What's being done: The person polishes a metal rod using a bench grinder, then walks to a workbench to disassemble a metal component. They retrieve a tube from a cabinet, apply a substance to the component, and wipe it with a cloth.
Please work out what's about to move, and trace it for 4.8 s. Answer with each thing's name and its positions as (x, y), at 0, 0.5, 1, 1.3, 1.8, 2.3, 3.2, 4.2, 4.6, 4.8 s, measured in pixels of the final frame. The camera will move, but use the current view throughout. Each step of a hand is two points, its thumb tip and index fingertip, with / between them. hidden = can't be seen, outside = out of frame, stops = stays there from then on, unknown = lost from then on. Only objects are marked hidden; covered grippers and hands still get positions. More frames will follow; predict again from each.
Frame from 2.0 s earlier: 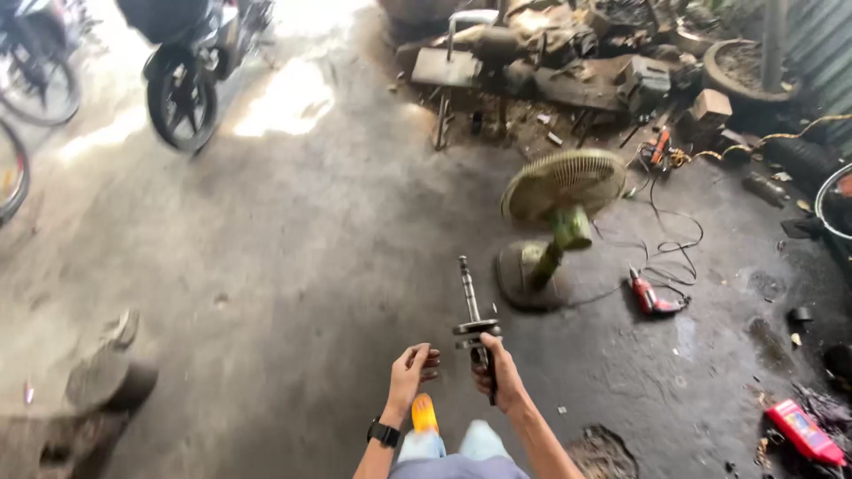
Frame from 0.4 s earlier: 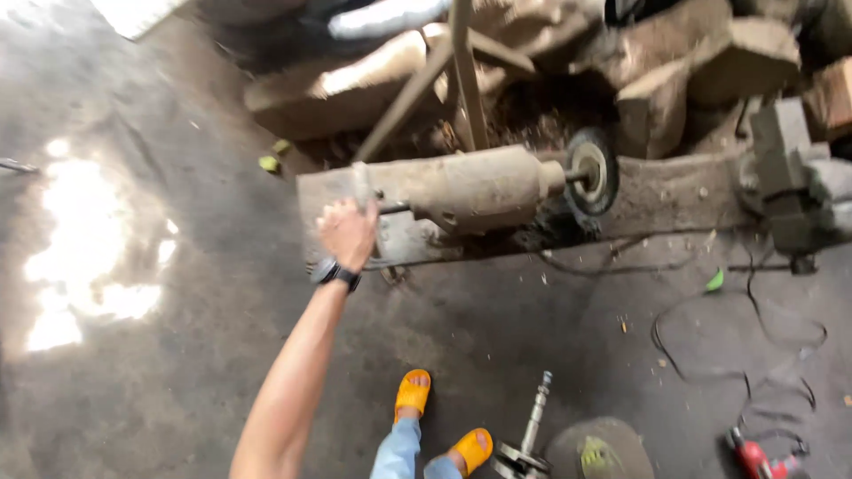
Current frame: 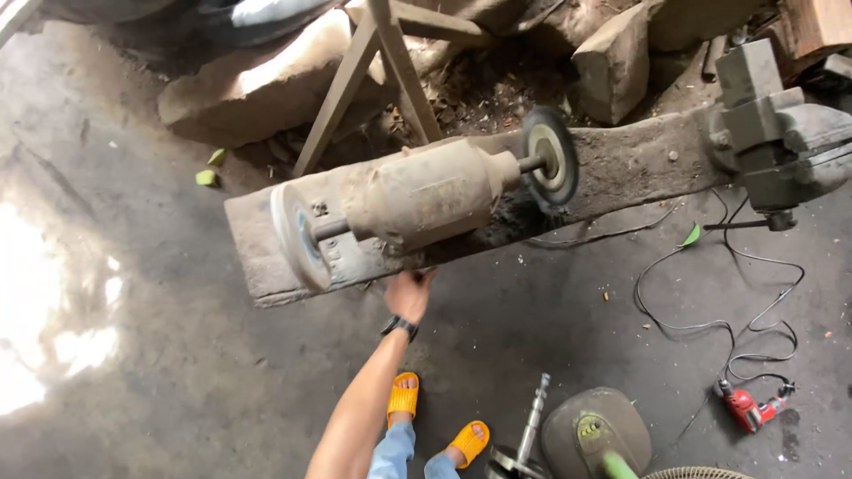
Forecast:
metal crankshaft assembly: hidden hidden outside (540, 442) (571, 275) (560, 270) (565, 279) (568, 294) (576, 251) (569, 269)
left hand: (433, 269)/(420, 278) (465, 372)/(453, 394) outside (518, 436)/(526, 436) (555, 269)/(557, 289) (544, 261)/(549, 278) (557, 278)/(557, 300) (580, 309)/(555, 307) (561, 253)/(569, 283) (557, 271)/(564, 293)

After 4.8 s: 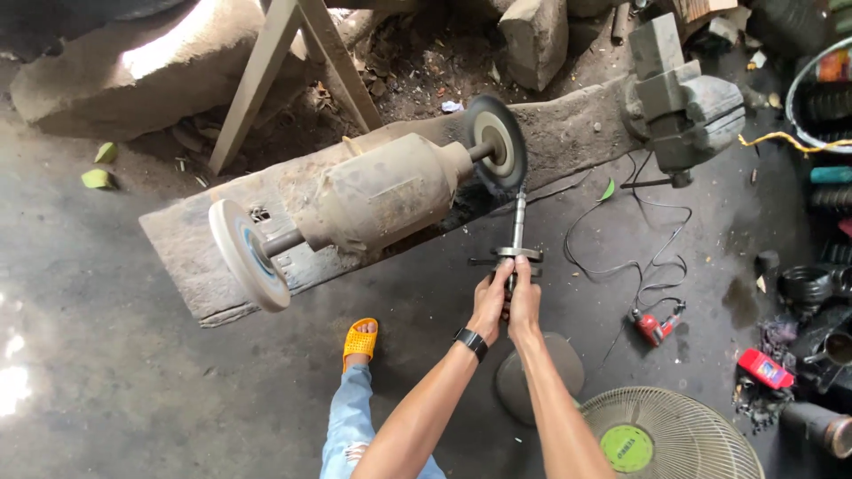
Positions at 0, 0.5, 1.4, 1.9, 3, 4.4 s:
metal crankshaft assembly: (516, 255) (522, 244) (521, 294) (522, 243) (520, 277) (518, 240)
left hand: (507, 261)/(514, 279) (510, 253)/(523, 272) (520, 304)/(513, 298) (514, 250)/(518, 266) (518, 285)/(513, 280) (514, 240)/(520, 261)
right hand: (524, 259)/(506, 286) (527, 251)/(510, 268) (536, 298)/(534, 291) (539, 251)/(524, 255) (534, 280)/(537, 269) (538, 239)/(521, 243)

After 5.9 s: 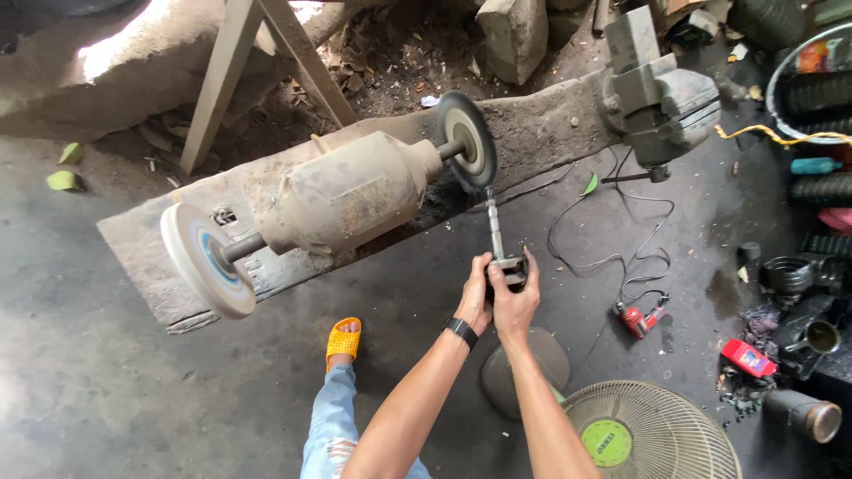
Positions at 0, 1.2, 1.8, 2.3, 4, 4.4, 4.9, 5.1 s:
metal crankshaft assembly: (505, 269) outside outside outside outside outside outside outside
left hand: (485, 251)/(509, 260) outside/(552, 449) outside outside outside outside outside outside
right hand: (494, 263)/(525, 247) outside outside outside unknown

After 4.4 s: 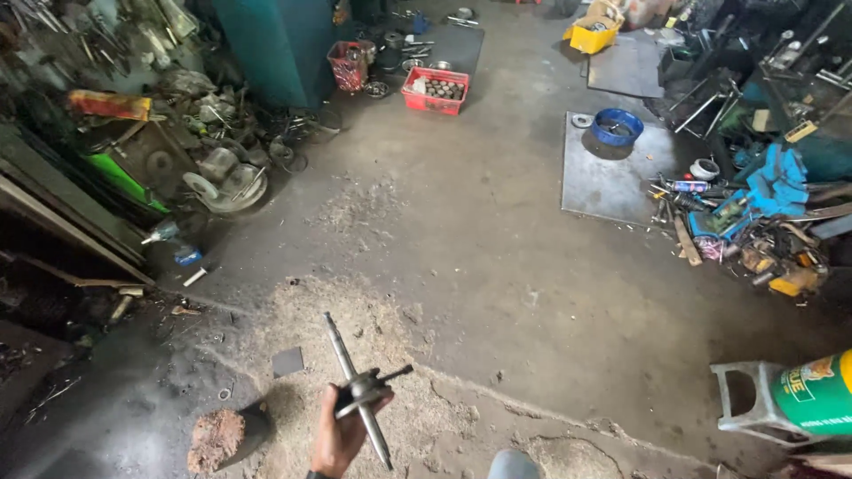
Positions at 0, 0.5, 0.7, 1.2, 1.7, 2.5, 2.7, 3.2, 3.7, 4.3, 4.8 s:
metal crankshaft assembly: (362, 391) (407, 372) (405, 349) (409, 326) (511, 270) (525, 79) (541, 55) (542, 21) outside outside outside
left hand: (327, 385)/(370, 374) (370, 365)/(411, 354) (373, 343)/(408, 331) (388, 323)/(404, 315) (494, 262)/(506, 265) (516, 83)/(522, 87) (533, 57)/(537, 61) (542, 20)/(537, 26) outside outside outside

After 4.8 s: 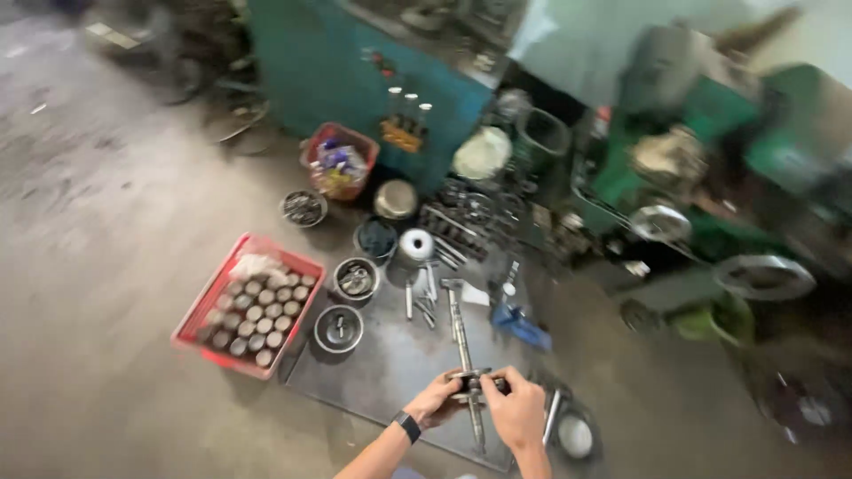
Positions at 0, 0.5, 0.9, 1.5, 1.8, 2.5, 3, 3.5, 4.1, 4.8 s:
metal crankshaft assembly: (471, 385) (436, 334) (396, 329) (337, 327) stops
small metal connecting rod: hidden hidden hidden (348, 274) (348, 274) (348, 274) (348, 274) (347, 274) (400, 291) (404, 329)
left hand: (458, 378)/(469, 370) (416, 342)/(430, 328) (373, 337)/(393, 326) (371, 376)/(375, 370) (377, 391)/(380, 386) (362, 367)/(355, 362) (379, 299)/(373, 292) (357, 273)/(355, 271) (389, 297)/(387, 290) (398, 335)/(395, 325)
right hand: (483, 379)/(490, 381) (444, 321)/(447, 319) (394, 324)/(398, 320) (335, 322)/(338, 319) (333, 330)/(333, 327) (363, 322)/(369, 324) (439, 253)/(428, 256) (460, 325)/(450, 321) (425, 303)/(420, 296) (414, 342)/(407, 337)

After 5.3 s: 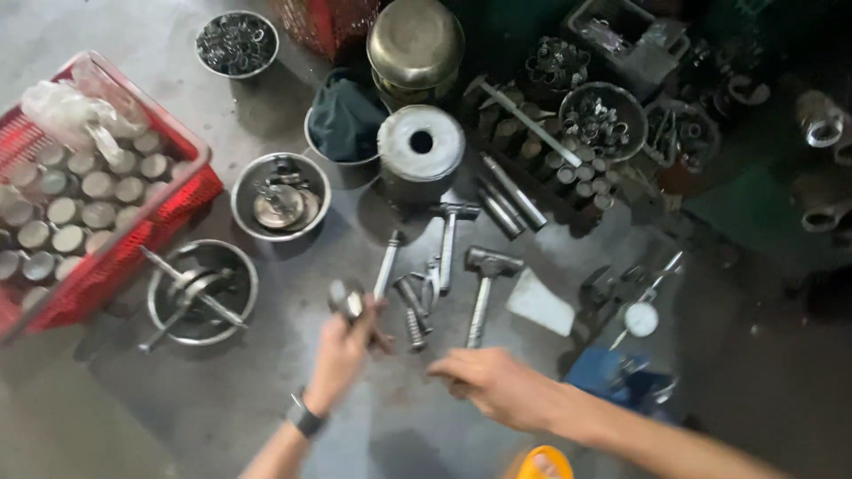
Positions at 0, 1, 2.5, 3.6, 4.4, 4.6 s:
small metal connecting rod: (351, 306) (293, 53) (403, 282) (402, 284) (413, 315) (415, 321)
dark green cloth: (346, 117) (332, 97) (433, 273) (442, 292) (422, 371) (436, 335)
left hand: (369, 308)/(384, 306) (305, 65)/(296, 47) (416, 295)/(415, 312) (399, 308)/(397, 298) (405, 341)/(401, 327) (403, 340)/(399, 341)
right hand: (450, 395)/(432, 376) (531, 358)/(524, 355) (427, 284)/(427, 271) (455, 271)/(454, 254) (419, 353)/(416, 342) (427, 321)/(430, 312)

